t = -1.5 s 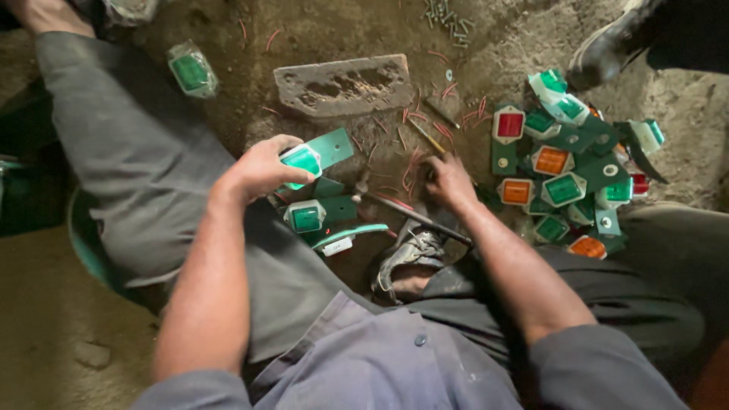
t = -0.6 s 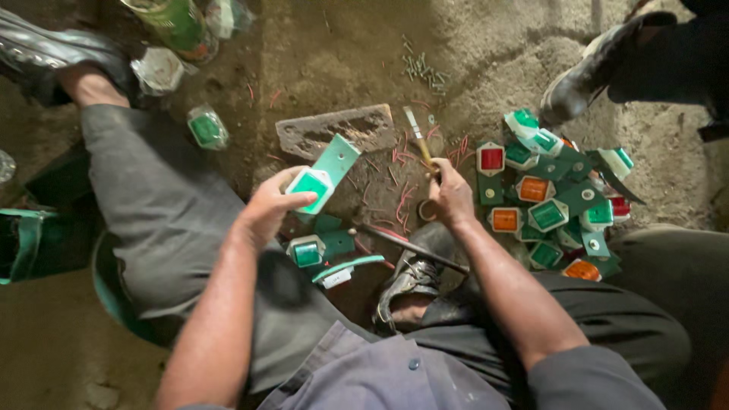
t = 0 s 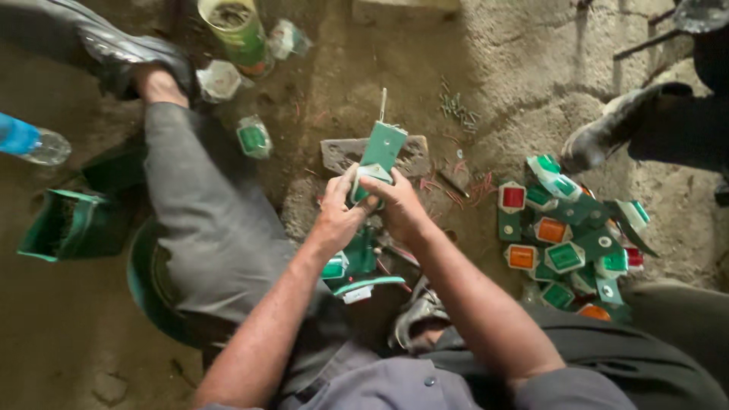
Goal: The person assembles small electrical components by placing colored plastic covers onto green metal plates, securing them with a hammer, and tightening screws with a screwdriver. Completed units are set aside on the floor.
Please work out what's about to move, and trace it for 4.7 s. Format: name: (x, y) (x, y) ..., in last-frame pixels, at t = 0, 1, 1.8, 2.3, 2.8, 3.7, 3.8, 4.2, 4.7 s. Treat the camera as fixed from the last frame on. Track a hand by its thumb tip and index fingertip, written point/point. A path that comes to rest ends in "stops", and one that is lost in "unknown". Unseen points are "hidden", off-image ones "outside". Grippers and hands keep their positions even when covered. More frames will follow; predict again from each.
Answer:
green marker light on green plate: (376, 165) (420, 67) outside (455, 1) (433, 6) (408, 51) (400, 53) (404, 58) (400, 72)
yellow-shaft screwdriver with green handle: (382, 114) (310, 168) (360, 177) (349, 200) (321, 196) (323, 215) (327, 222) (322, 220) (302, 210)
left hand: (375, 199)/(357, 165) (301, 241)/(288, 213) (322, 285)/(301, 232) (308, 311)/(294, 259) (283, 298)/(262, 259) (267, 275)/(259, 251) (293, 278)/(295, 258) (286, 276)/(281, 251) (270, 277)/(249, 256)
right hand: (367, 180)/(365, 169) (403, 102)/(414, 67) (425, 40)/outside (405, 60)/(453, 11) (388, 55)/(437, 20) (375, 94)/(425, 54) (373, 97)/(418, 58) (378, 97)/(421, 64) (381, 109)/(415, 75)

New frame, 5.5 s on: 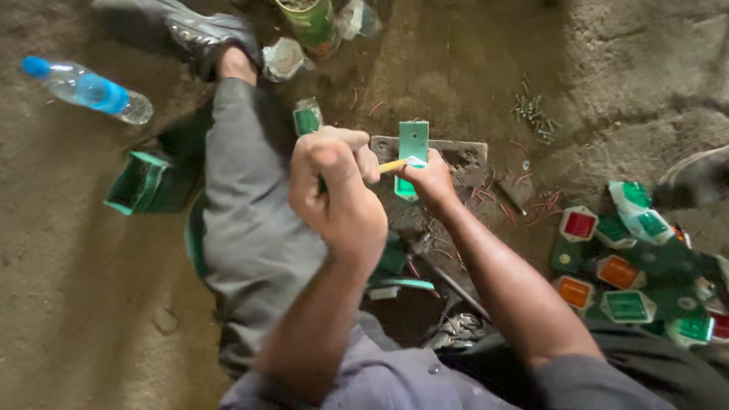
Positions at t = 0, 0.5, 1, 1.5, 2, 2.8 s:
green marker light on green plate: (411, 161) (415, 161) (410, 179) (422, 187) stops
yellow-shaft screwdriver with green handle: (385, 167) (370, 134) (384, 131) (431, 129) hidden hidden
left hand: (333, 147)/(359, 151) (407, 88)/(413, 90) (425, 104)/(434, 129) (471, 129)/(470, 128) (441, 128)/(490, 102) (437, 60)/(503, 58)
right hand: (399, 167)/(410, 156) (395, 170)/(409, 158) (394, 169)/(423, 160) (492, 41)/(484, 33) (365, 117)/(391, 37) (381, 117)/(421, 29)

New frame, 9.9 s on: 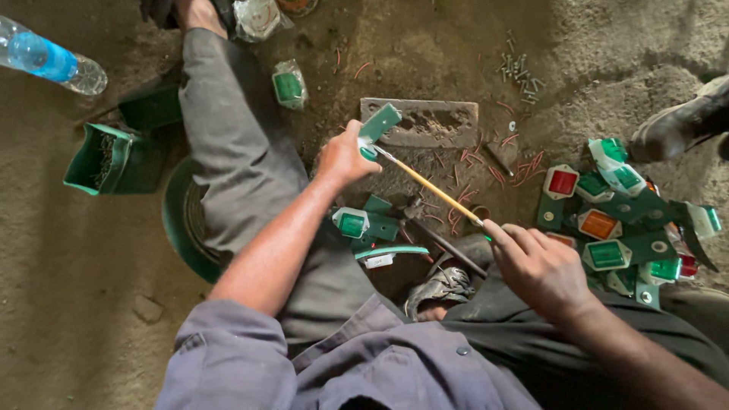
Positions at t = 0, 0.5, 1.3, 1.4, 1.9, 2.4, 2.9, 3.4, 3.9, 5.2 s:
yellow-shaft screwdriver with green handle: (450, 202) (437, 216) (428, 223) (432, 222) (434, 222) (432, 218) (438, 216) (445, 215) (435, 217) (434, 216)
left hand: (379, 168)/(361, 130) (375, 162)/(361, 133) (367, 156)/(362, 130) (372, 155)/(361, 132) (379, 150)/(363, 129) (379, 149)/(362, 130) (379, 153)/(361, 132) stops
right hand: (495, 248)/(486, 220) (474, 259)/(470, 247) (463, 261)/(457, 266) (463, 258)/(461, 261) (467, 254)/(464, 263) (466, 254)/(467, 255) (467, 252)/(470, 255) (469, 252)/(477, 244) (468, 253)/(469, 256) (475, 250)/(465, 227)

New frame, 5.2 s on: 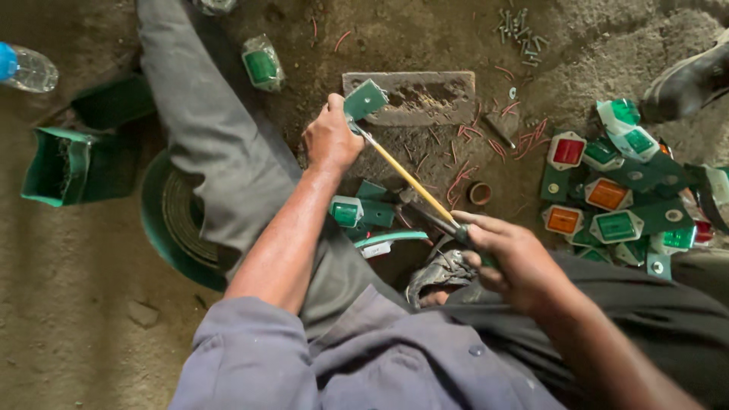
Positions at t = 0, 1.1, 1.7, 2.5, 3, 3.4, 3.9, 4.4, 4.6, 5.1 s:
green marker light on green plate: (361, 105) (361, 104) (360, 95) (357, 87) (360, 90) (364, 92) (363, 90) (362, 82) stops
yellow-shaft screwdriver with green handle: (427, 197) (432, 197) (440, 196) (439, 191) (444, 185) (443, 188) (437, 196) (435, 188) stops
left hand: (360, 129)/(337, 107) (372, 130)/(340, 104) (384, 141)/(364, 126) (390, 133)/(362, 118) (388, 127)/(360, 117) (390, 135)/(362, 119) (386, 135)/(360, 121) (385, 127)/(360, 114) (384, 126)/(361, 114) (377, 125)/(354, 116)
right hand: (473, 233)/(461, 206) (468, 228)/(463, 223) (468, 232)/(466, 214) (484, 215)/(470, 205) (485, 224)/(478, 194) (486, 212)/(474, 193) (465, 233)/(460, 210) (470, 228)/(462, 207) (475, 221)/(463, 203) (464, 220)/(456, 201)

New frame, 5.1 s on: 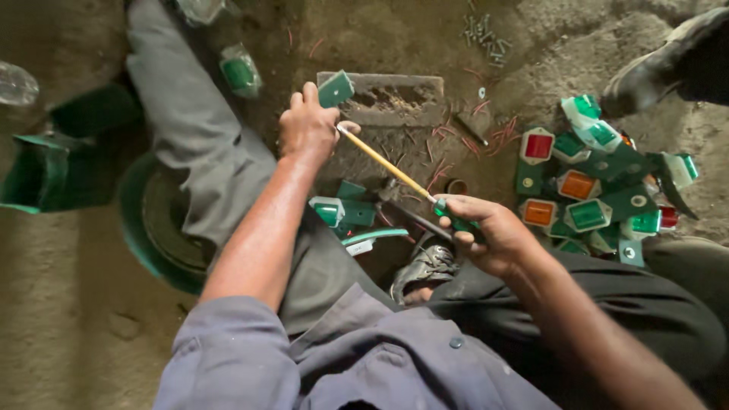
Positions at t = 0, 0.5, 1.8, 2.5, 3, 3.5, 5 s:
green marker light on green plate: (333, 92) (331, 95) (328, 96) (383, 174) (375, 173) (384, 161) (357, 164)
yellow-shaft screwdriver with green handle: (412, 184) (410, 186) (409, 182) (462, 237) (457, 233) (471, 163) (439, 176)
left hand: (352, 131)/(329, 123) (355, 133)/(331, 124) (353, 134)/(328, 128) (382, 205)/(374, 145) (378, 193)/(363, 150) (388, 158)/(382, 146) (370, 188)/(347, 152)
right hand: (439, 213)/(430, 197) (436, 213)/(428, 196) (441, 220)/(435, 188) (501, 277)/(500, 250) (493, 271)/(494, 245) (441, 229)/(448, 199) (466, 246)/(478, 210)

